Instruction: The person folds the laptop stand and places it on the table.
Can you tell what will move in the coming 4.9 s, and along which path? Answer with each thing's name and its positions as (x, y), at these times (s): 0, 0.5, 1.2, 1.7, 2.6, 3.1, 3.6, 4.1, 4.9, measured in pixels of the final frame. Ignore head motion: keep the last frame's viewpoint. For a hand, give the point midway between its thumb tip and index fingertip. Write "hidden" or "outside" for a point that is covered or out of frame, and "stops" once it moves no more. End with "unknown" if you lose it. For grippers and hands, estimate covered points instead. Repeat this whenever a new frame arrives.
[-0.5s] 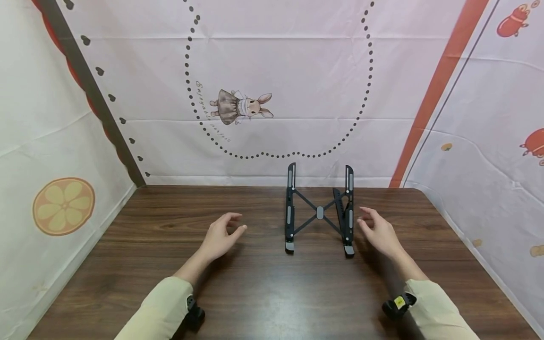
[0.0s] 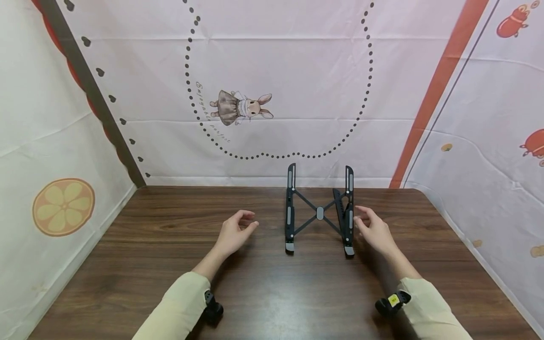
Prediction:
black folding laptop stand: (320, 213) (320, 213) (320, 213) (319, 213) (320, 213) (318, 213) (312, 215) (303, 215) (288, 215)
left hand: (252, 220) (265, 219) (279, 215) (285, 215) (286, 216) (285, 218) (278, 219) (269, 221) (253, 223)
right hand: (354, 212) (351, 213) (350, 215) (350, 216) (348, 217) (347, 218) (341, 220) (333, 222) (317, 222)

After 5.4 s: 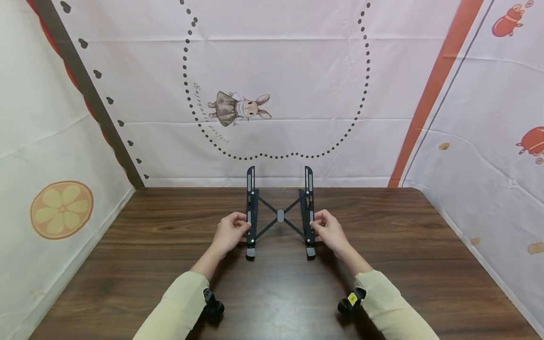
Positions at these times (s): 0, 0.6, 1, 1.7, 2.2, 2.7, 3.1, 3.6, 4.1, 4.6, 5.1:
left hand: (246, 222) (242, 223) (243, 224) (243, 223) (244, 223) (246, 223) (247, 222) (249, 222) (252, 222) (254, 222) (257, 221)
right hand: (309, 221) (306, 221) (306, 221) (305, 221) (305, 221) (304, 221) (302, 221) (301, 221) (299, 221) (297, 221) (294, 221)

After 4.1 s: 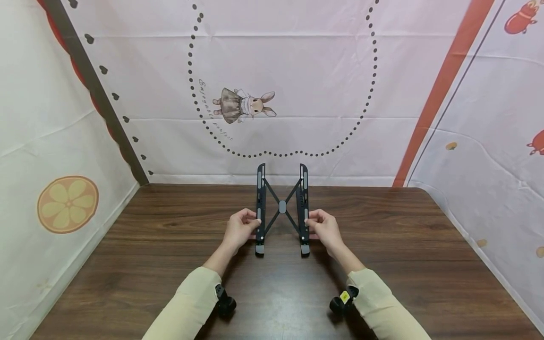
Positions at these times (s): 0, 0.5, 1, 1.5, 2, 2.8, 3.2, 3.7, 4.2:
left hand: (255, 220) (258, 219) (261, 219) (263, 219) (264, 220) (269, 220) (273, 221) (277, 222) (277, 221)
right hand: (303, 220) (301, 219) (298, 219) (296, 220) (294, 220) (289, 220) stops

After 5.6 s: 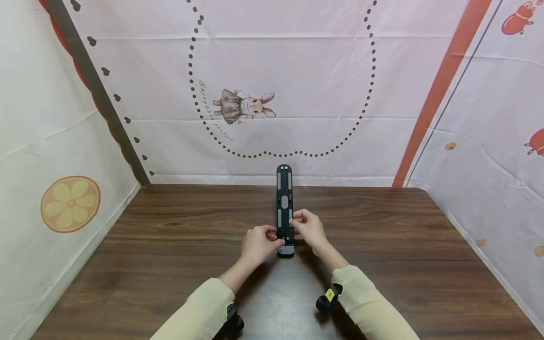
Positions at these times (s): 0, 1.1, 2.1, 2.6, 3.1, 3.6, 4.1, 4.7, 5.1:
left hand: (277, 236) (280, 248) (274, 246) (272, 244) (272, 247) (274, 249) (272, 246) (260, 243) (255, 242)
right hand: (288, 220) (288, 220) (288, 222) (289, 223) (290, 223) (289, 223) (290, 223) (291, 220) (296, 208)

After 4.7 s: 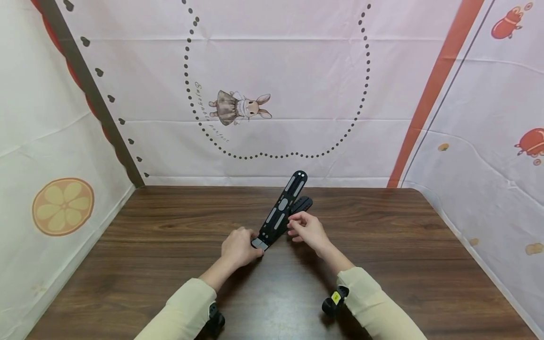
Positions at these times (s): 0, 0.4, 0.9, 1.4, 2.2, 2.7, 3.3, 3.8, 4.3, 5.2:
black folding laptop stand: (283, 205) (282, 206) (282, 208) (283, 209) (283, 210) (283, 210) (281, 210) (279, 209) (277, 207) (272, 205)
left hand: (256, 245) (251, 244) (249, 242) (248, 241) (248, 241) (246, 241) (242, 238) (239, 233) (236, 228) (231, 219)
right hand: (287, 221) (292, 209) (305, 192) (305, 185) (305, 187) (306, 187) (304, 188) (304, 190) (302, 190) (297, 192)

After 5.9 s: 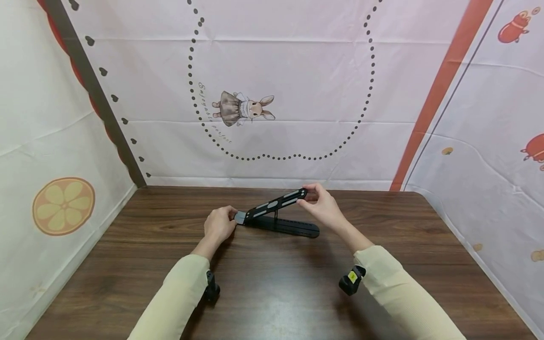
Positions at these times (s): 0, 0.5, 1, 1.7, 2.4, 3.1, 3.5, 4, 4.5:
left hand: (232, 217) (234, 216) (247, 217) (248, 216) (249, 214) stops
right hand: (297, 194) (297, 195) (298, 195) (298, 195) (299, 195) (302, 206) (304, 220) (307, 230) (308, 233)

